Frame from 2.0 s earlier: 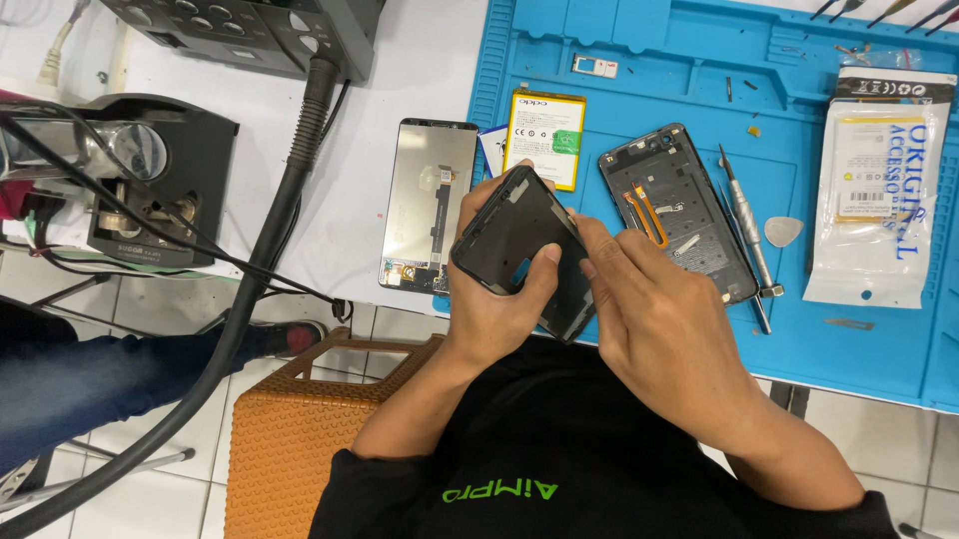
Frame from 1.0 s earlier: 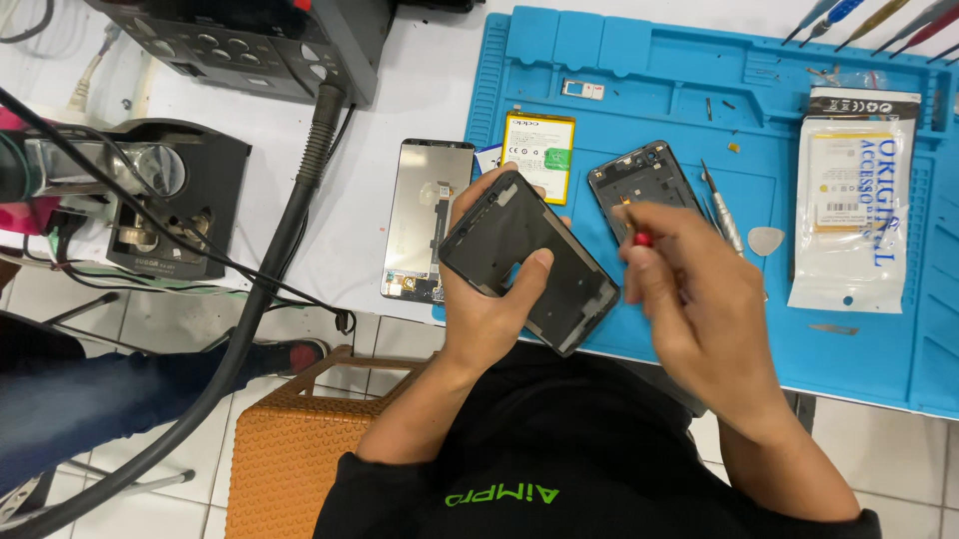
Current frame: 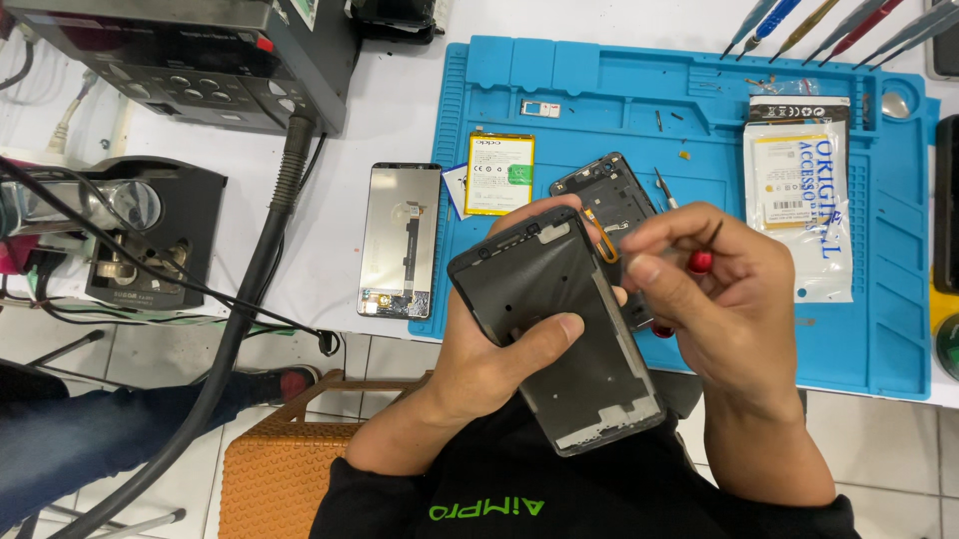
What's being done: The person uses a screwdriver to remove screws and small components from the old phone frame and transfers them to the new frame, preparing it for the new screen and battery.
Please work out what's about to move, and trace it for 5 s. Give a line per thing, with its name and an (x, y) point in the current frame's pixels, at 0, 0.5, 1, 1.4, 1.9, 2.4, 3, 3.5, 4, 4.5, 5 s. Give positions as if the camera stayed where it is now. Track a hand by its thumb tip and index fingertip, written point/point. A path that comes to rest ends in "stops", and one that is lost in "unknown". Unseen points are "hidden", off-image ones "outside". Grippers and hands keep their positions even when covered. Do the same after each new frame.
black phone mid-frame: (556, 329) (561, 329) (528, 271) (531, 266) (530, 263) (529, 263) (549, 317) (558, 339) (567, 350) (559, 343) (554, 367)
red-handled precision tool: (698, 264) (682, 279) (591, 275) (576, 260) (572, 250) (569, 250) (664, 269) (722, 279) (718, 267) (672, 250) (680, 266)
left hand: (582, 328)/(571, 215) (589, 329)/(584, 221) (548, 275)/(530, 195) (546, 268)/(536, 203) (548, 264)/(547, 211) (545, 263)/(538, 209) (571, 309)/(564, 201) (591, 335)/(601, 230) (599, 350)/(604, 245) (572, 295)/(607, 235) (555, 272)/(640, 250)
right hand: (639, 270)/(633, 249) (619, 292)/(620, 289) (586, 297)/(571, 242) (579, 284)/(569, 233) (579, 276)/(567, 227) (580, 283)/(564, 226) (608, 302)/(604, 272) (678, 251)/(673, 316) (670, 229)/(642, 287) (653, 266)/(639, 218) (632, 269)/(644, 315)

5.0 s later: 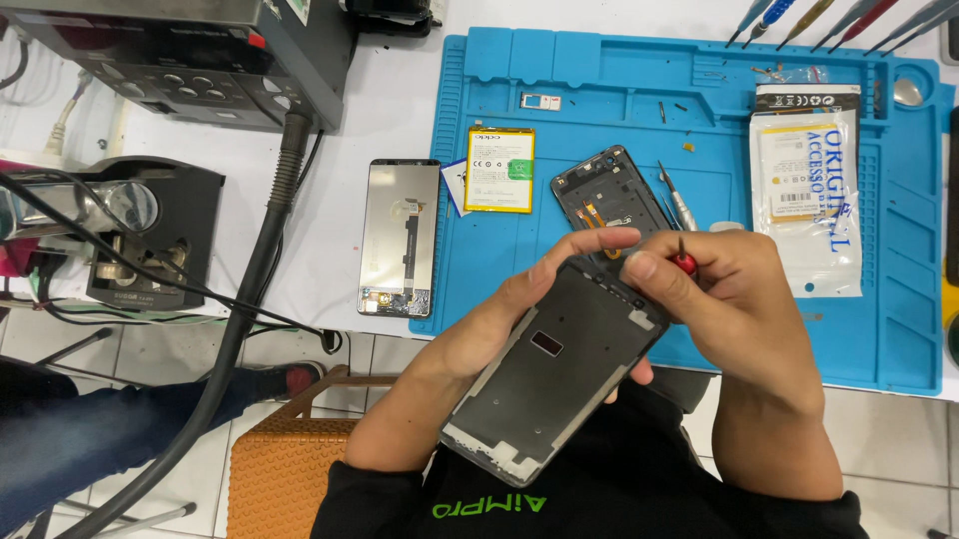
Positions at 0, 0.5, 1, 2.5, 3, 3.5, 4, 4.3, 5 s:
black phone mid-frame: (554, 368) (546, 367) (546, 340) (550, 336) (549, 355) (541, 373) (544, 369) (534, 284) (448, 241)
red-handled precision tool: (683, 264) (687, 265) hidden hidden (675, 277) (677, 280) (679, 283) (686, 308) (634, 332)
left hand: (554, 272)/(642, 247) (543, 251)/(643, 247) (532, 250)/(612, 277) (552, 257)/(586, 321) (556, 272)/(611, 327) (568, 282)/(653, 337) (533, 250)/(624, 329) (360, 274)/(459, 165) (430, 242)/(408, 169)
right hand: (634, 267)/(646, 313) (647, 277)/(619, 288) (679, 301)/(625, 255) (631, 300)/(609, 256) (612, 294)/(605, 265) (657, 254)/(700, 306) (623, 280)/(597, 296) (664, 252)/(639, 258) (610, 340)/(592, 282)

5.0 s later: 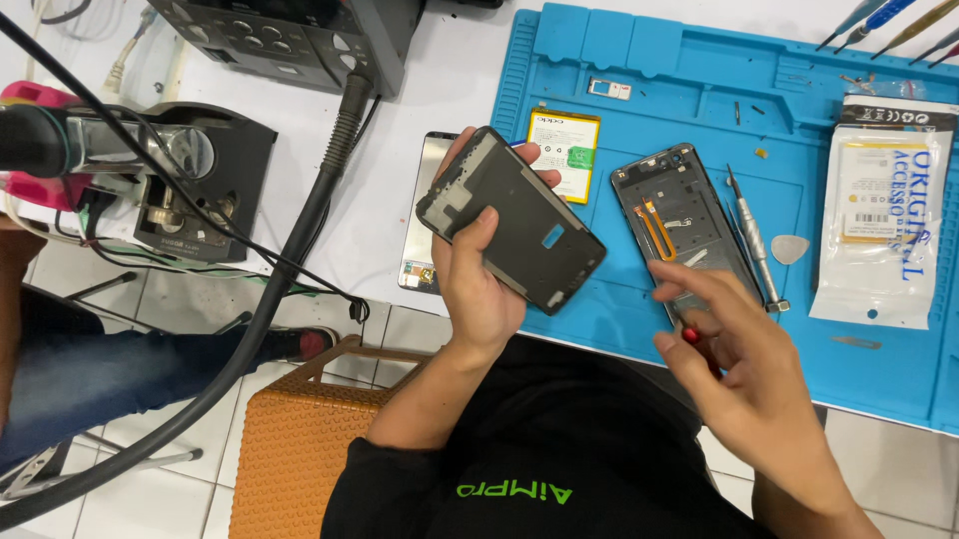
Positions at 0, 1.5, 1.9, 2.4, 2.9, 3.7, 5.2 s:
left hand: (496, 219)/(477, 142) (532, 224)/(530, 179) (526, 225)/(527, 182) (530, 228)/(536, 186) (529, 229)/(532, 188) (530, 234)/(531, 188) (527, 241)/(531, 194)
right hand: (663, 341)/(650, 279) (631, 332)/(615, 277) (625, 320)/(608, 269) (617, 308)/(598, 256) (617, 310)/(597, 256) (603, 291)/(582, 236) (595, 288)/(577, 235)

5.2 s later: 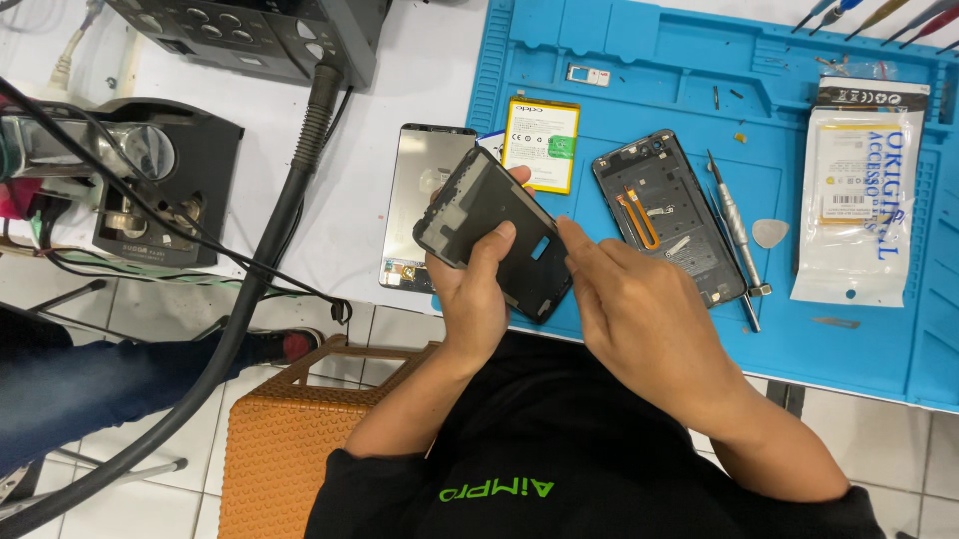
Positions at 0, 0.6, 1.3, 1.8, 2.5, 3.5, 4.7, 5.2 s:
black phone mid-frame: (496, 234) (492, 236) (491, 235) (490, 241) (493, 239) (502, 244) (537, 314) (535, 323)
left hand: (512, 236)/(514, 187) (504, 242)/(474, 205) (510, 240)/(490, 212) (513, 244)/(500, 208) (516, 241)/(511, 208) (520, 247)/(513, 202) (550, 302)/(571, 249) (552, 316)/(582, 267)
right hand: (582, 281)/(562, 227) (571, 277)/(554, 219) (560, 261)/(540, 201) (542, 245)/(522, 183) (548, 246)/(528, 182) (548, 241)/(524, 181) (658, 204)/(651, 211) (626, 246)/(699, 294)

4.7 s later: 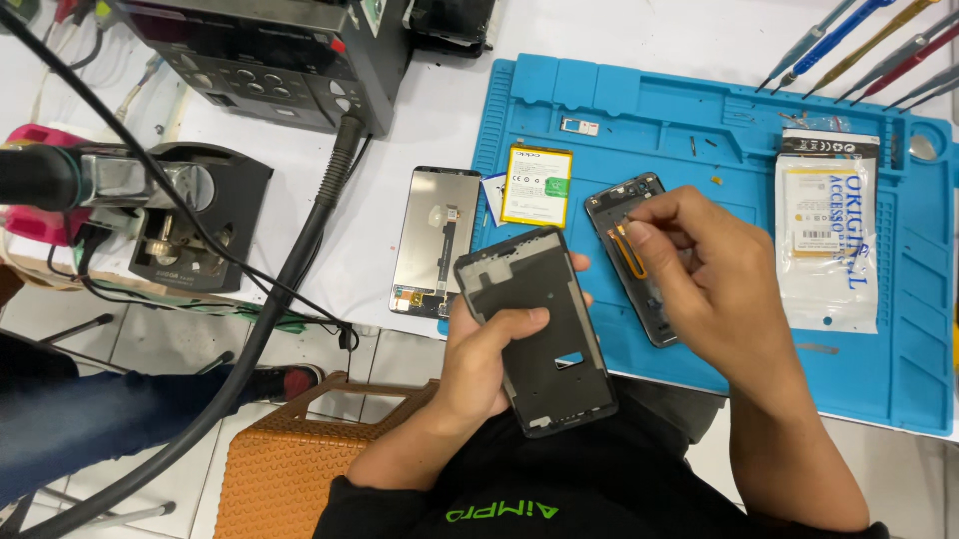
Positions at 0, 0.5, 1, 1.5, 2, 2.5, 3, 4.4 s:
black phone mid-frame: (536, 331) (534, 338) (577, 361) (590, 363) (608, 388) (610, 381) (586, 323) (546, 226)
red-handled precision tool: hidden hidden (699, 277) (735, 263) (758, 280) (736, 314) (771, 319) (658, 370)
left hand: (547, 319)/(566, 274) (549, 330)/(575, 289) (595, 342)/(622, 303) (612, 350)/(634, 303) (626, 368)/(661, 312) (622, 326)/(675, 327) (576, 274)/(622, 248) (427, 235)/(533, 165)
right hand: (640, 235)/(635, 241) (614, 271)/(680, 313) (624, 273)/(616, 264) (681, 237)/(683, 268) (712, 263)/(702, 256) (758, 259)/(706, 234) (705, 299)/(696, 279) (645, 317)/(628, 268)

